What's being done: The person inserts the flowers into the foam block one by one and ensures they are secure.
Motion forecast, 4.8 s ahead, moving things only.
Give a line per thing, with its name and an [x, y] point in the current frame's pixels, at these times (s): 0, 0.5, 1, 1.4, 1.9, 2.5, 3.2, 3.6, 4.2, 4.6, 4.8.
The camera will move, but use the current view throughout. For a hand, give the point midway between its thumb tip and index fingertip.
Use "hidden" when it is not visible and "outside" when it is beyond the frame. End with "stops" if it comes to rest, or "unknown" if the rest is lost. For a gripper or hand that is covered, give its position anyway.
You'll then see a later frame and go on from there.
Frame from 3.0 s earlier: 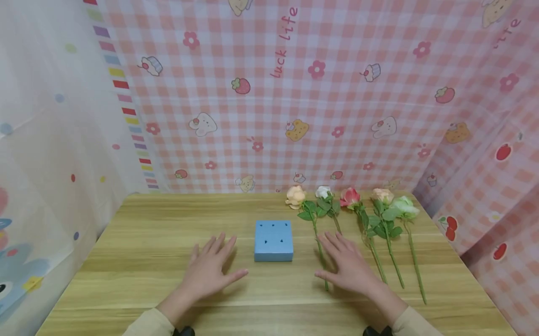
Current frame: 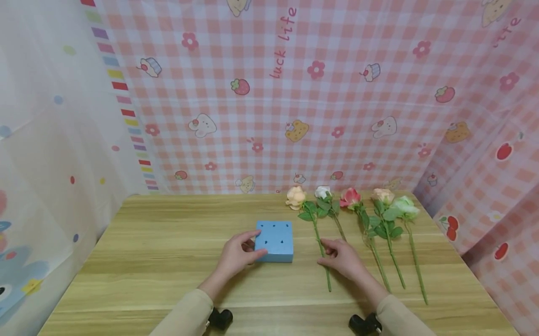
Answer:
large peach rose: [315, 227] [315, 227] [316, 228] [315, 228] [315, 227] [312, 227] [312, 227] [310, 227] [306, 225] [304, 211] [306, 200]
right hand: [316, 246] [318, 249] [318, 250] [320, 250] [320, 249] [321, 248] [320, 245] [316, 245] [311, 240] [307, 233] [306, 227]

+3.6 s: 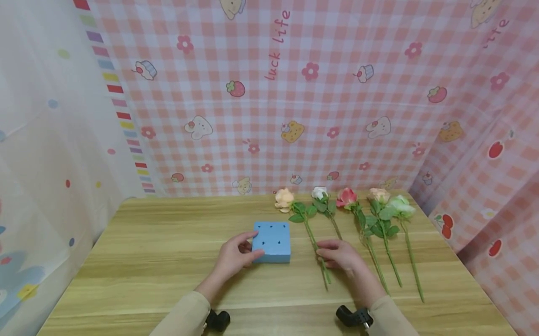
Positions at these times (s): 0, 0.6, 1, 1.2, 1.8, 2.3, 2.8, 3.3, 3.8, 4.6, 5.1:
large peach rose: [307, 228] [302, 225] [301, 211] [303, 200] [297, 187] [284, 176] [268, 167] [260, 164] [253, 165] [249, 175] [248, 181]
right hand: [313, 245] [308, 240] [304, 233] [303, 227] [293, 217] [280, 209] [268, 202] [261, 197] [257, 196] [255, 204] [255, 207]

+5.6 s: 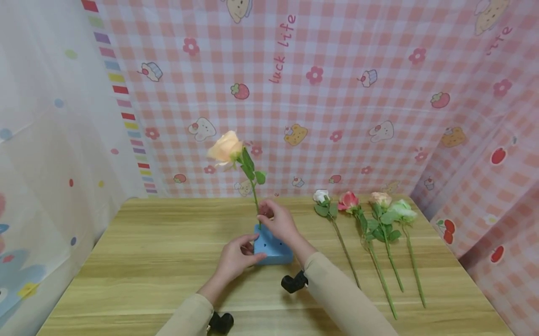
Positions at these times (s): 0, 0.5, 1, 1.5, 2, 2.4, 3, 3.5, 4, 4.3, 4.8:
right hand: [258, 211] [258, 213] [276, 222] [310, 233] [336, 239] [342, 242] [340, 247] [341, 248] [339, 249] stops

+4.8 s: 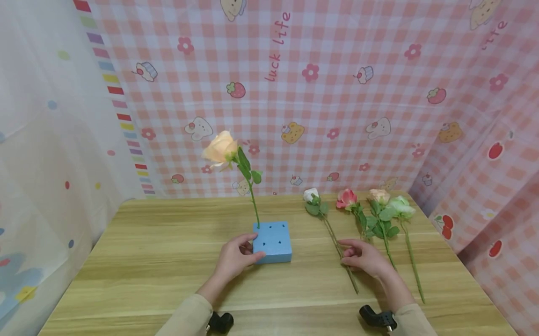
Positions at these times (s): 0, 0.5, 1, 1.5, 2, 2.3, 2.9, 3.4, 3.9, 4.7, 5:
white rose: [328, 227] [325, 218] [320, 205] [311, 191] [307, 178] [299, 173] [288, 168] [284, 166] [278, 163] [270, 168] [268, 177]
right hand: [335, 247] [330, 244] [322, 237] [313, 229] [307, 217] [299, 213] [283, 208] [278, 204] [273, 201] [269, 202] [268, 209]

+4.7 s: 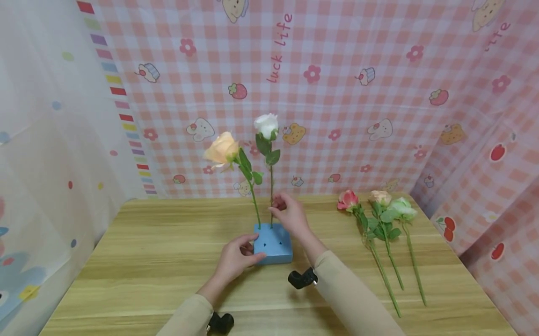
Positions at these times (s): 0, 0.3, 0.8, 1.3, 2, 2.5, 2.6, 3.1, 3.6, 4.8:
white rose: [271, 169] [269, 178] [273, 182] stops
right hand: [270, 203] [269, 209] [270, 212] [270, 215] [276, 219] [293, 227] [298, 230] [335, 236] [366, 239] [372, 255]

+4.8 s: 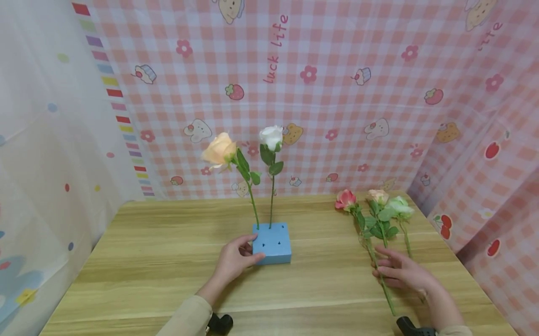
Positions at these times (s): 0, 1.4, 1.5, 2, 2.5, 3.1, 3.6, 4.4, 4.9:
red-pink rose: [366, 240] [354, 239] [353, 237] [346, 221] [333, 203] [324, 188] [317, 175] [308, 167] [301, 164]
right hand: [371, 254] [348, 251] [347, 250] [334, 236] [322, 225] [312, 214] [303, 205] [292, 195] [286, 193]

